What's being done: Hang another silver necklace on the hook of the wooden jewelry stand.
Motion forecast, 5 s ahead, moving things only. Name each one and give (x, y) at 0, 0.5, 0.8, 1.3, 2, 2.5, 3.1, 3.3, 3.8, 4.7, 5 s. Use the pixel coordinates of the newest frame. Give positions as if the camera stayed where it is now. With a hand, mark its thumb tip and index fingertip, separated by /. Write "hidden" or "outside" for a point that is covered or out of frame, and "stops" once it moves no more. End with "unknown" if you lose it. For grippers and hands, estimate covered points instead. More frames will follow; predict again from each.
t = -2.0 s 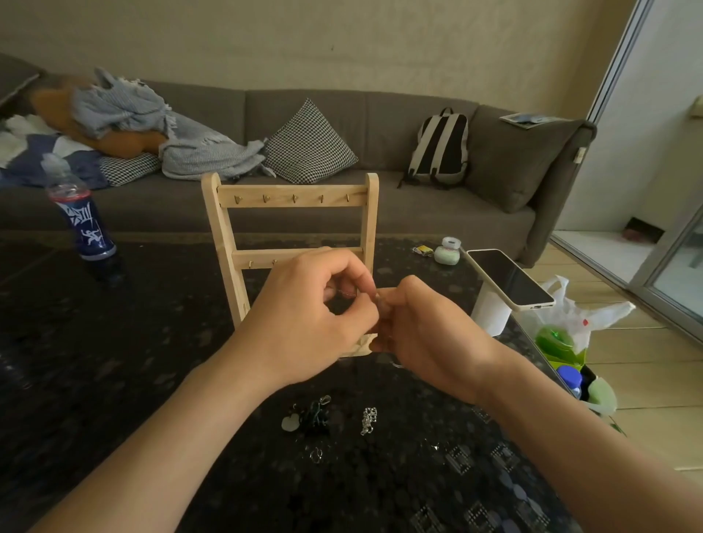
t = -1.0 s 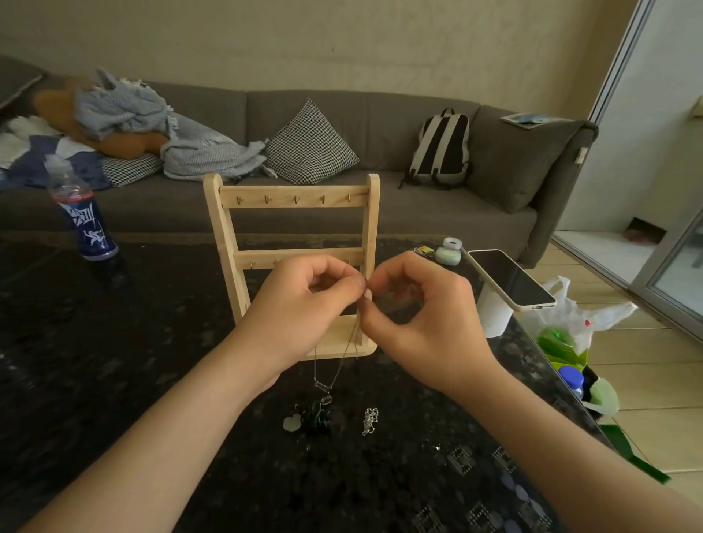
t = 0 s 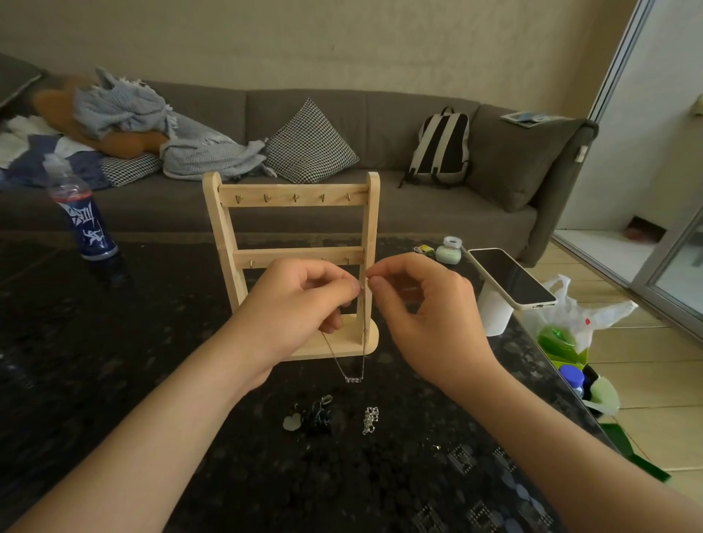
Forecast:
thin silver necklace with pendant: (364, 341) (360, 346) (362, 357) (378, 357) (387, 362) (399, 348) (341, 359) (366, 366) (376, 377) (379, 372) (373, 363)
left hand: (353, 280)/(364, 288) (360, 288)/(370, 297) (366, 306)/(373, 310) (375, 301)/(380, 322) (387, 294)/(396, 318) (389, 305)/(392, 311) (366, 300)/(372, 319) (367, 305)/(375, 315) (374, 304)/(387, 316) (373, 297)/(370, 327) (382, 307)/(388, 318)
right hand: (377, 283)/(370, 272) (377, 295)/(380, 283) (373, 312)/(382, 287) (397, 302)/(402, 294) (402, 303)/(409, 291) (414, 305)/(430, 287) (405, 300)/(398, 310) (417, 305)/(417, 292) (385, 321)/(390, 318) (390, 325)/(390, 328) (388, 329)/(393, 326)

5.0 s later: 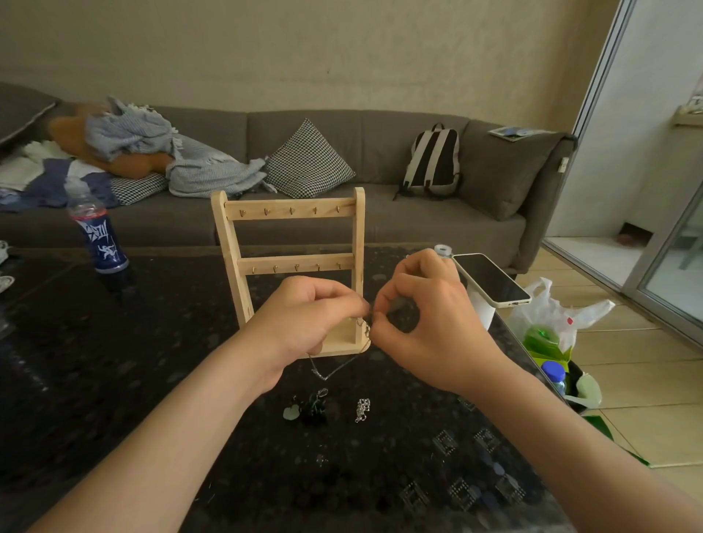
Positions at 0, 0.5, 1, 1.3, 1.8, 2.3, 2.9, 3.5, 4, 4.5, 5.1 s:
thin silver necklace with pendant: (358, 349) (361, 346) (361, 337) (354, 344) (358, 346) (362, 351) (356, 338) (334, 331) (335, 341) (334, 330) (337, 315)
left hand: (365, 301)/(371, 312) (359, 299)/(367, 308) (359, 296)/(365, 299) (356, 295)/(365, 304) (362, 296)/(372, 302) (357, 299)/(366, 324) (354, 281)/(366, 303) (333, 281)/(337, 287) (342, 284)/(349, 285) (347, 280)/(345, 274) (341, 276)/(350, 265)
right hand: (371, 320)/(375, 318) (371, 308)/(374, 305) (371, 300)/(366, 294) (363, 307)/(359, 303) (366, 304)/(371, 304) (365, 304)/(378, 304) (364, 294)/(372, 299) (392, 288)/(388, 298) (387, 294)/(393, 302) (370, 288)/(366, 286) (369, 292)/(366, 286)

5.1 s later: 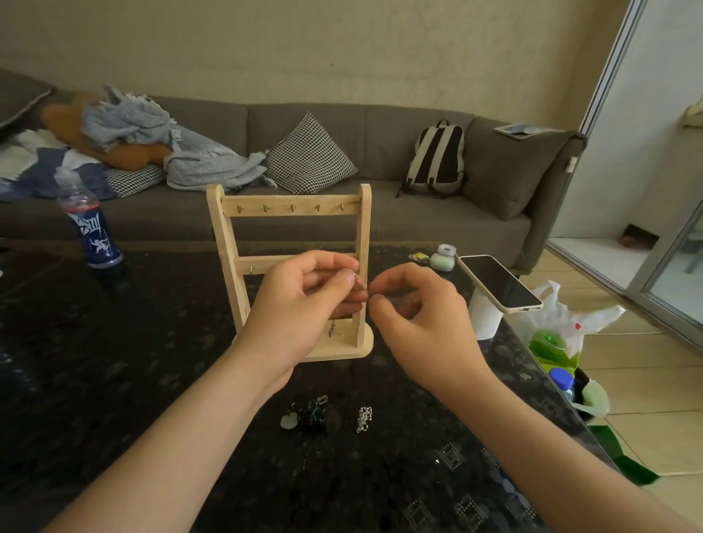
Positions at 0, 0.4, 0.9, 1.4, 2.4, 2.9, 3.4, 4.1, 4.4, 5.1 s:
thin silver necklace with pendant: (341, 321) (340, 331) (347, 342) (353, 347) (370, 343) (367, 355) (354, 358) (355, 364) (373, 353) (358, 377)
left hand: (345, 279)/(355, 268) (347, 285)/(354, 275) (359, 293)/(365, 284) (362, 286)/(368, 280) (357, 289)/(361, 309) (369, 301)/(370, 302) (362, 295)/(366, 307) (365, 311)/(370, 321) (369, 313)/(378, 317) (366, 325)/(371, 331)
right hand: (375, 297)/(372, 291) (369, 300)/(377, 288) (370, 305)/(392, 279) (371, 307)/(392, 287) (368, 322)/(384, 313) (371, 309)/(384, 293) (378, 317)/(384, 300) (377, 316)/(390, 298) (377, 316)/(392, 295) (377, 330)/(379, 311)

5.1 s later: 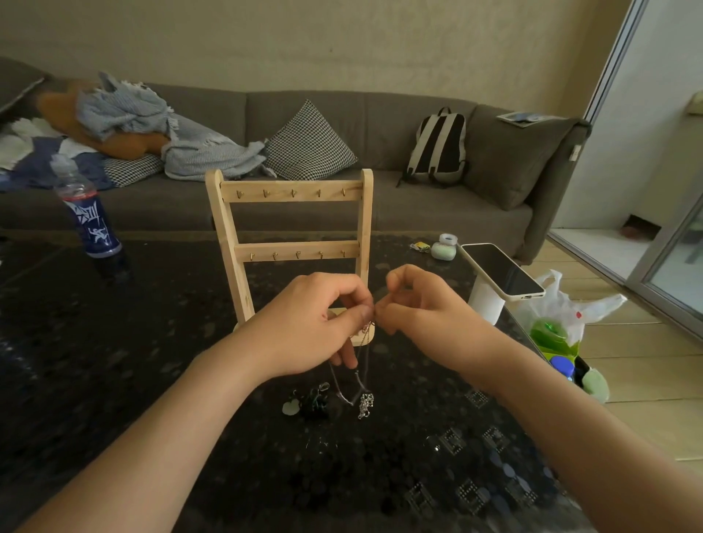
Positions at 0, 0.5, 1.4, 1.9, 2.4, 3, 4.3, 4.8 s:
thin silver necklace with pendant: (360, 363) (349, 358) (353, 358) (348, 360) (350, 342) (358, 346) (361, 354) (366, 354)
left hand: (368, 311)/(373, 317) (365, 299)/(368, 306) (366, 304)/(366, 317) (364, 291)/(370, 314) (352, 276)/(358, 292) (366, 289)/(362, 281) (369, 308)/(379, 300) (371, 308)/(365, 284)
right hand: (379, 316)/(381, 298) (378, 314)/(363, 309) (378, 301)/(374, 316) (381, 288)/(373, 294) (382, 288)/(374, 298) (388, 288)/(385, 275) (378, 300)/(383, 287) (376, 307)/(385, 282)

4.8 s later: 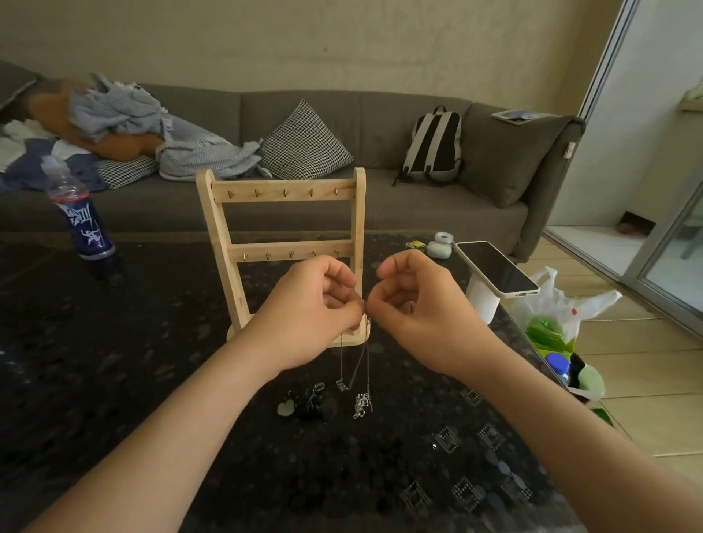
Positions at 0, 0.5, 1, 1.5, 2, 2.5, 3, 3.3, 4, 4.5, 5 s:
thin silver necklace with pendant: (359, 354) (358, 358) (355, 345) (343, 349) (357, 340) (352, 341) (354, 327) (356, 329) (360, 305) (346, 333) (351, 326)
left hand: (364, 307)/(358, 283) (369, 314)/(366, 292) (360, 304)/(373, 299) (371, 301)/(376, 295) (371, 311)/(374, 301) (373, 303)/(372, 288) (357, 277)/(369, 280) (356, 279)/(369, 279) (360, 294)/(364, 293) stops
right hand: (369, 306)/(378, 281) (371, 304)/(371, 291) (386, 296)/(386, 284) (387, 291)/(372, 282) (385, 289)/(376, 302) (381, 274)/(392, 294) (386, 271)/(376, 272) (391, 269)/(383, 266) (408, 257)/(410, 243) (395, 285)/(375, 301) (369, 307)/(353, 300)

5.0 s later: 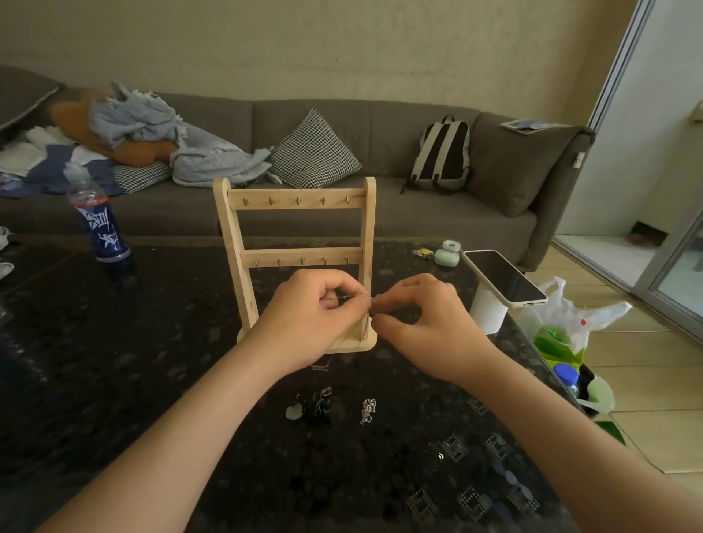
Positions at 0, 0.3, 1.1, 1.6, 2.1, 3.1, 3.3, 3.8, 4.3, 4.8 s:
thin silver necklace with pendant: (360, 332) (372, 335) (364, 323) (364, 342) (377, 355) (385, 310) (381, 316) (385, 317) (383, 287) (386, 278)
left hand: (367, 297)/(372, 300) (371, 298)/(376, 300) (368, 297)/(373, 301) (359, 291)/(352, 321) (374, 302)/(362, 319) (389, 355)/(389, 299) (395, 372)/(384, 293) (390, 374)/(389, 277) (364, 290)/(363, 249) (375, 285)/(364, 235)
right hand: (378, 313)/(363, 306) (373, 313)/(359, 310) (379, 300)/(376, 306) (383, 308)/(385, 310) (393, 305)/(402, 314) (382, 296)/(417, 246) (387, 301)/(422, 247) (384, 306)/(399, 253) (390, 309)/(398, 247) (387, 287)/(414, 224)

